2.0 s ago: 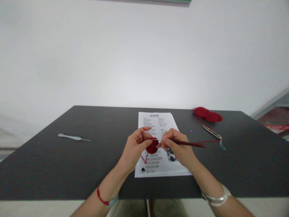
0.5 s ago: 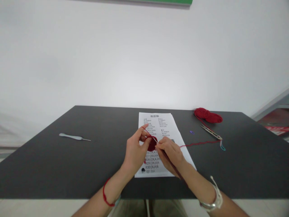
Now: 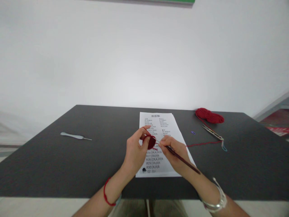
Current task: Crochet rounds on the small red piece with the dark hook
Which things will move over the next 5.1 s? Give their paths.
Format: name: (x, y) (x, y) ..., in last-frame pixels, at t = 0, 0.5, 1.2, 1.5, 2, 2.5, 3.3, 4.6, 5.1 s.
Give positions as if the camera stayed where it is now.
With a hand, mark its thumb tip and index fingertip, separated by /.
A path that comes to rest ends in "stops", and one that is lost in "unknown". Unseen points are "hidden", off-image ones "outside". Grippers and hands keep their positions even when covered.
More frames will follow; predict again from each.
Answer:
small red crochet piece: (151, 142) (156, 150) (149, 147) (146, 151) (154, 145) (154, 148) (154, 145) stops
dark-handled crochet hook: (179, 157) (174, 160) (184, 147) (183, 144) (180, 142) (182, 142) (179, 158) (177, 157) (174, 158)
left hand: (149, 137)/(153, 135) (161, 143)/(158, 131) (153, 141)/(154, 128) (152, 145)/(156, 133) (156, 140)/(154, 129) (157, 141)/(154, 129) (155, 139)/(152, 129) stops
right hand: (160, 146)/(162, 149) (158, 144)/(159, 149) (164, 143)/(167, 144) (166, 145)/(170, 145) (164, 136)/(167, 139) (164, 139)/(169, 142) (161, 145)/(162, 149) (159, 144)/(160, 148) (158, 146)/(158, 150)

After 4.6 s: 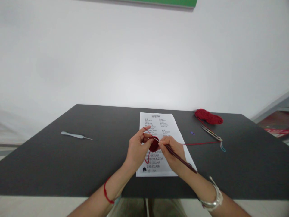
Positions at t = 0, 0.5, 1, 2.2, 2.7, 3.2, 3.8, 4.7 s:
dark-handled crochet hook: (177, 156) (174, 157) (174, 159) (176, 155) (177, 151) (177, 149) (177, 139) (176, 138)
left hand: (155, 139)/(152, 128) (155, 139)/(152, 129) (159, 142)/(156, 130) (148, 136)/(152, 125) (147, 136)/(152, 132) (147, 136)/(151, 136) (157, 139)/(155, 129) (159, 141)/(156, 128)
right hand: (160, 143)/(161, 147) (159, 145)/(158, 149) (158, 147)/(156, 150) (161, 143)/(161, 146) (162, 142)/(162, 145) (161, 143)/(162, 145) (165, 135)/(168, 138) (165, 134)/(167, 138)

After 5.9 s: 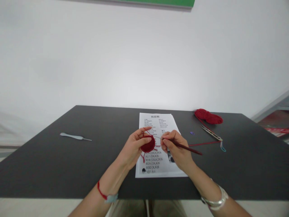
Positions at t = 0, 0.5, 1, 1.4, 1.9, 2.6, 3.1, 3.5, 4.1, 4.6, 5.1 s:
small red crochet piece: (148, 144) (146, 145) (148, 146) (155, 146) (157, 151) (160, 147) (158, 146) (157, 144) (153, 143) stops
dark-handled crochet hook: (179, 145) (181, 146) (179, 141) (178, 139) (175, 143) (177, 140) (177, 141) (178, 141) (181, 143) (174, 159) (179, 148)
left hand: (154, 139)/(151, 128) (152, 141)/(152, 130) (155, 144)/(155, 132) (158, 141)/(157, 133) (159, 142)/(156, 132) (159, 150)/(159, 135) (161, 141)/(160, 130) (160, 140)/(158, 130) (156, 137)/(155, 127) (155, 136)/(154, 128) (155, 137)/(152, 126)
right hand: (163, 140)/(165, 141) (163, 144)/(166, 144) (167, 141)/(170, 142) (166, 135)/(168, 139) (159, 144)/(161, 141) (164, 141)/(167, 138) (162, 140)/(165, 138) (162, 137)/(164, 137) (164, 138)/(167, 141) (160, 144)/(158, 149) (162, 140)/(164, 144)

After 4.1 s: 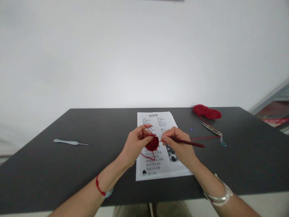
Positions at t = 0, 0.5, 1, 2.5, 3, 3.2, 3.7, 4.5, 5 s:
small red crochet piece: (152, 143) (152, 143) (153, 143) (150, 143) (155, 149) (154, 147) (146, 145) (143, 151) (153, 147)
dark-handled crochet hook: (182, 141) (174, 160) (179, 148) (179, 150) (172, 155) (168, 160) (181, 144) (181, 141) (179, 139)
left hand: (155, 137)/(153, 127) (154, 136)/(152, 128) (154, 137)/(151, 126) (151, 137)/(152, 136) (159, 141)/(156, 129) (159, 140)/(158, 130) (152, 140)/(153, 128) (150, 148)/(156, 138) (157, 141)/(156, 131)
right hand: (163, 137)/(166, 141) (159, 144)/(158, 149) (161, 140)/(163, 144) (161, 142)/(164, 146) (157, 143)/(158, 147) (158, 145)/(155, 150) (162, 141)/(166, 141) (166, 145)/(172, 145) (163, 137)/(167, 139)

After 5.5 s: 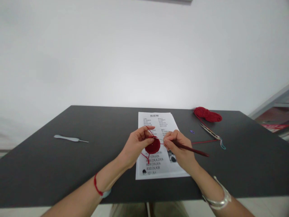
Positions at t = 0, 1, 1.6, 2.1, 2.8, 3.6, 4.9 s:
dark-handled crochet hook: (184, 147) (174, 161) (182, 148) (181, 148) (180, 142) (185, 149) (178, 140)
left hand: (156, 139)/(155, 129) (159, 144)/(159, 134) (157, 138)/(155, 128) (152, 138)/(154, 130) (158, 140)/(158, 131) (154, 140)/(155, 129) (155, 140)/(155, 137)
right hand: (164, 141)/(168, 144) (159, 148)/(157, 155) (162, 140)/(165, 144) (163, 140)/(165, 144) (162, 140)/(166, 141) (164, 142)/(168, 144) (164, 136)/(168, 139)

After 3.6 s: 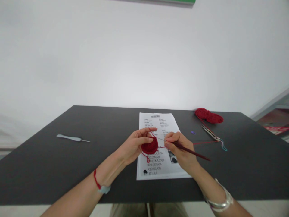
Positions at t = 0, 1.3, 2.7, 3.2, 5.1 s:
small red crochet piece: (149, 145) (153, 145) (156, 149) (154, 143) hidden
dark-handled crochet hook: (186, 149) (179, 140) (172, 158) (175, 154) hidden
left hand: (155, 141)/(156, 130) (156, 140)/(156, 138) (160, 142)/(158, 132) (161, 134)/(160, 130) unknown
right hand: (165, 143)/(169, 145) (166, 137)/(170, 140) (159, 145)/(158, 148) (154, 153)/(158, 131) (225, 111)/(224, 117)

